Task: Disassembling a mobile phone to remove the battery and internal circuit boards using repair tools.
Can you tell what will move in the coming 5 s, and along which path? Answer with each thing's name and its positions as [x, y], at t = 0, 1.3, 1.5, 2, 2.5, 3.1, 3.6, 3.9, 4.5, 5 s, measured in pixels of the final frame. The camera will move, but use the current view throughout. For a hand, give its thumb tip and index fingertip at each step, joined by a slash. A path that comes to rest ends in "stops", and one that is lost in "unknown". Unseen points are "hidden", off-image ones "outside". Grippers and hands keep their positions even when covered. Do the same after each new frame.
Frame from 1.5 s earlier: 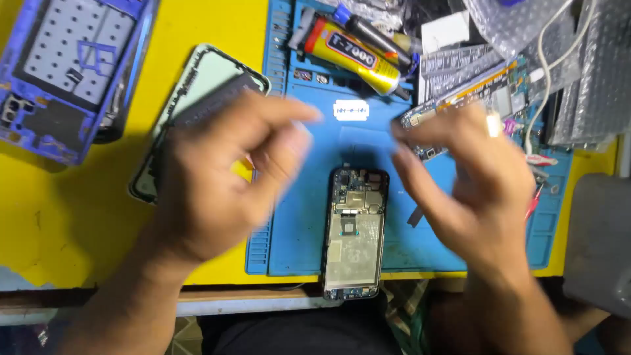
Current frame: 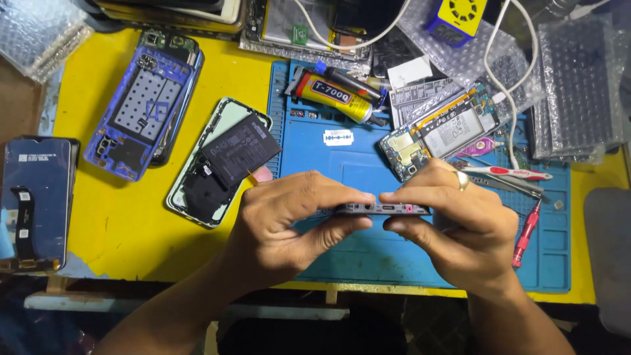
opened phone chassis with blue circuit board: [383, 209] [344, 294] [302, 279] [304, 277] [314, 274] [325, 279] [325, 281] [324, 281] [322, 275] [333, 221]
black Huawei battery with pink tab: [240, 150] [240, 150] [240, 150] [240, 153] [257, 161] [344, 282] [344, 280] [342, 280] [341, 277] [345, 245]
left hand: [365, 226]/[368, 202] [249, 304]/[288, 275] [250, 284]/[260, 274] [272, 292]/[277, 284] [286, 281]/[287, 279] [289, 279]/[295, 274] [288, 281]/[294, 276] [284, 282]/[295, 277] [283, 292]/[301, 279] [303, 175]/[287, 158]
right hand: [386, 226]/[388, 197] [411, 329]/[401, 286] [383, 251]/[360, 234] [256, 179]/[213, 145] [270, 191]/[251, 147] [367, 317]/[339, 269] [368, 320]/[339, 270] [362, 318]/[337, 269] [353, 279]/[336, 245] [354, 228]/[349, 220]

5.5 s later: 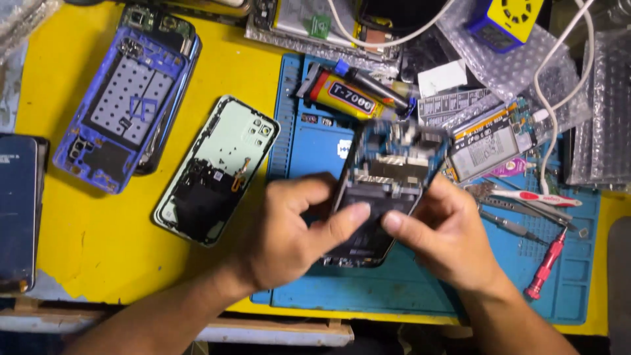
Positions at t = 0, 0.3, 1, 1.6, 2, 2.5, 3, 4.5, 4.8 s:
opened phone chassis with blue circuit board: [383, 195] [383, 216] [389, 220] [386, 217] [402, 229] [370, 210] [413, 262] [377, 258] [374, 261]
black Huawei battery with pink tab: [371, 223] [372, 233] [374, 235] [371, 234] [369, 236] [366, 237] [408, 280] [374, 278] [362, 302]
narrow black plastic board cover: hidden hidden hidden hidden hidden hidden [322, 241] [315, 238] [308, 235]
left hand: [360, 213]/[357, 219] [364, 227]/[344, 237] [368, 235]/[362, 233] [366, 233]/[358, 235] [370, 249]/[379, 221] [355, 223]/[355, 230] [312, 241]/[309, 231] [361, 333]/[358, 317] [347, 345]/[355, 335]
right hand: [388, 222]/[384, 181] [399, 232]/[392, 212] [397, 224]/[394, 226] [391, 229]/[385, 210] [407, 234]/[388, 215] [381, 255]/[379, 218] [423, 301]/[427, 255] [404, 299]/[401, 283] [332, 256]/[319, 233]

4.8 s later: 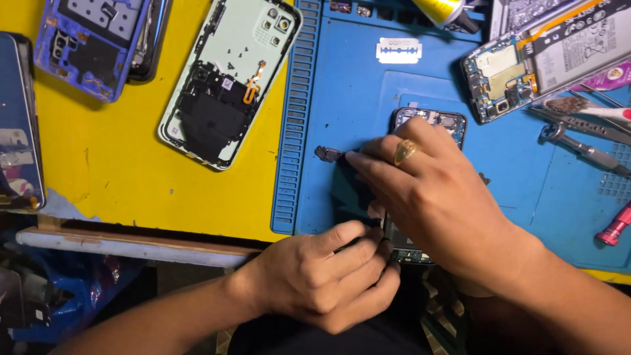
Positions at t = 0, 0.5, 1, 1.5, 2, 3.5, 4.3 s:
black Huawei battery with pink tab: [402, 233] [402, 180] [419, 206] [416, 206] stops
narrow black plastic board cover: [337, 156] [373, 202] [408, 252] [405, 252] [422, 258] [399, 253] [401, 254]
left hand: [383, 277]/[391, 269] [345, 220]/[354, 199] [391, 270]/[390, 262] [371, 271]/[374, 261] [412, 265]/[426, 254] [371, 247]/[371, 252] [378, 253]/[380, 249]
right hand: [365, 183]/[350, 154] [385, 210]/[379, 195] [433, 279]/[423, 264] [434, 281]/[422, 265] [451, 307]/[423, 280] [454, 333]/[417, 263] [448, 321]/[418, 263]

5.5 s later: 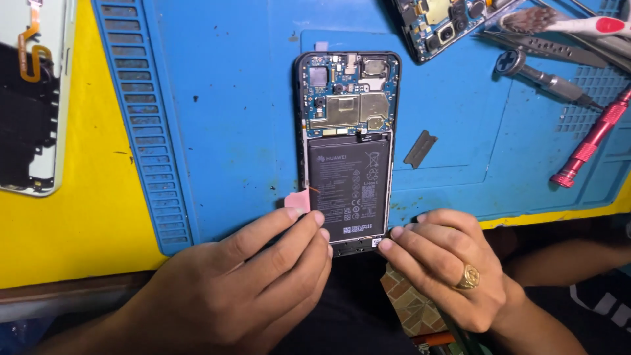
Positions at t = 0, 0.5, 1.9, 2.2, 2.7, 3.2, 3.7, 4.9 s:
left hand: [312, 294]/[327, 247] [330, 291]/[363, 245] [325, 285]/[366, 247] [329, 285]/[367, 247] [328, 280]/[372, 244] [326, 281]/[371, 246] [331, 274]/[373, 246] [329, 281]/[375, 245]
right hand: [397, 253]/[383, 239] [403, 259]/[387, 242] [398, 242]/[405, 254] [403, 246]/[421, 260] [397, 243]/[403, 255] [393, 250]/[428, 261] [392, 245]/[400, 258] [394, 234]/[390, 244]

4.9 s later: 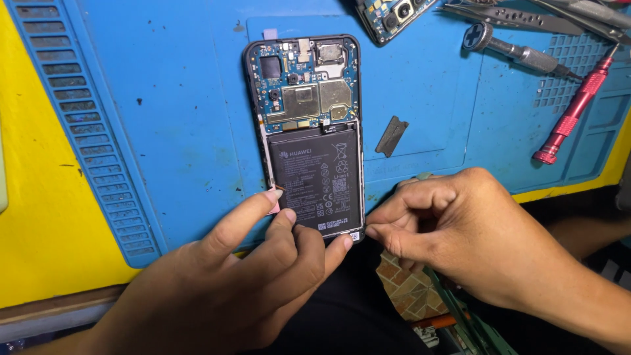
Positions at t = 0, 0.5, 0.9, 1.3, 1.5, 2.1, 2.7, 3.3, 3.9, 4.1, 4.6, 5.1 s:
opened phone chassis with blue circuit board: [309, 143] [308, 145] [309, 146] [312, 146] [310, 147] [316, 152] [318, 175] [318, 175] [313, 168] [310, 159] [307, 153] [305, 147]
black Huawei battery with pink tab: [314, 180] [316, 182] [315, 183] [318, 182] [317, 184] [320, 186] [322, 201] [322, 201] [322, 187] [323, 171] [314, 158] [312, 152]
narrow black plastic board cover: [337, 240] [338, 242] [338, 242] [338, 240] [337, 242] [335, 244] [327, 258] [327, 258] [340, 254] [349, 244] hidden hidden
grey precision screwdriver: [522, 55] [522, 55] [522, 55] [522, 55] [522, 55] [522, 55] [522, 55] [522, 55] [553, 248] [479, 315] [467, 317] [441, 301]
left hand: [300, 288]/[346, 247] [296, 297]/[349, 251] [296, 290]/[347, 250] [307, 288]/[348, 247] [302, 292]/[349, 246] [297, 287]/[302, 261] [141, 134]/[140, 128] [239, 210]/[210, 233] [336, 245]/[321, 242] [349, 247]/[348, 241] [367, 247]/[363, 244] [349, 249]/[360, 241]
right hand: [371, 232]/[368, 242] [368, 243]/[369, 248] [368, 246]/[374, 256] [369, 242]/[364, 251] [361, 240]/[367, 254] [373, 241]/[382, 238] [369, 260]/[373, 239] [627, 67]/outside [516, 265]/outside [442, 332]/outside outside/[429, 290] [487, 335]/[407, 272]

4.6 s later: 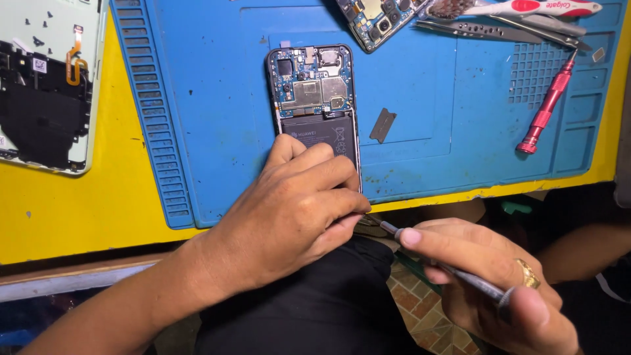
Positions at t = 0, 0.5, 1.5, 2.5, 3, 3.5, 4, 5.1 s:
black Huawei battery with pink tab: [321, 143] [321, 142] [326, 163] [324, 157] stops
narrow black plastic board cover: hidden hidden [330, 216] [340, 216] [342, 214] stops
grey precision screwdriver: [452, 268] [432, 261] [416, 228] [418, 253] [420, 250] [418, 255] [417, 255] [407, 264]
left hand: [364, 211]/[361, 208] [351, 219]/[360, 210] [162, 88]/[156, 105] [322, 211]/[306, 212] [325, 213]/[313, 211] [325, 212]/[314, 212] [324, 213]/[316, 213] [331, 212]/[327, 214]
right hand: [527, 292]/[416, 242] [462, 270]/[399, 232] [453, 255]/[420, 235] [398, 274]/[404, 271] [398, 268]/[406, 267] [399, 280]/[405, 274] [394, 273]/[401, 270] [450, 294]/[403, 256]

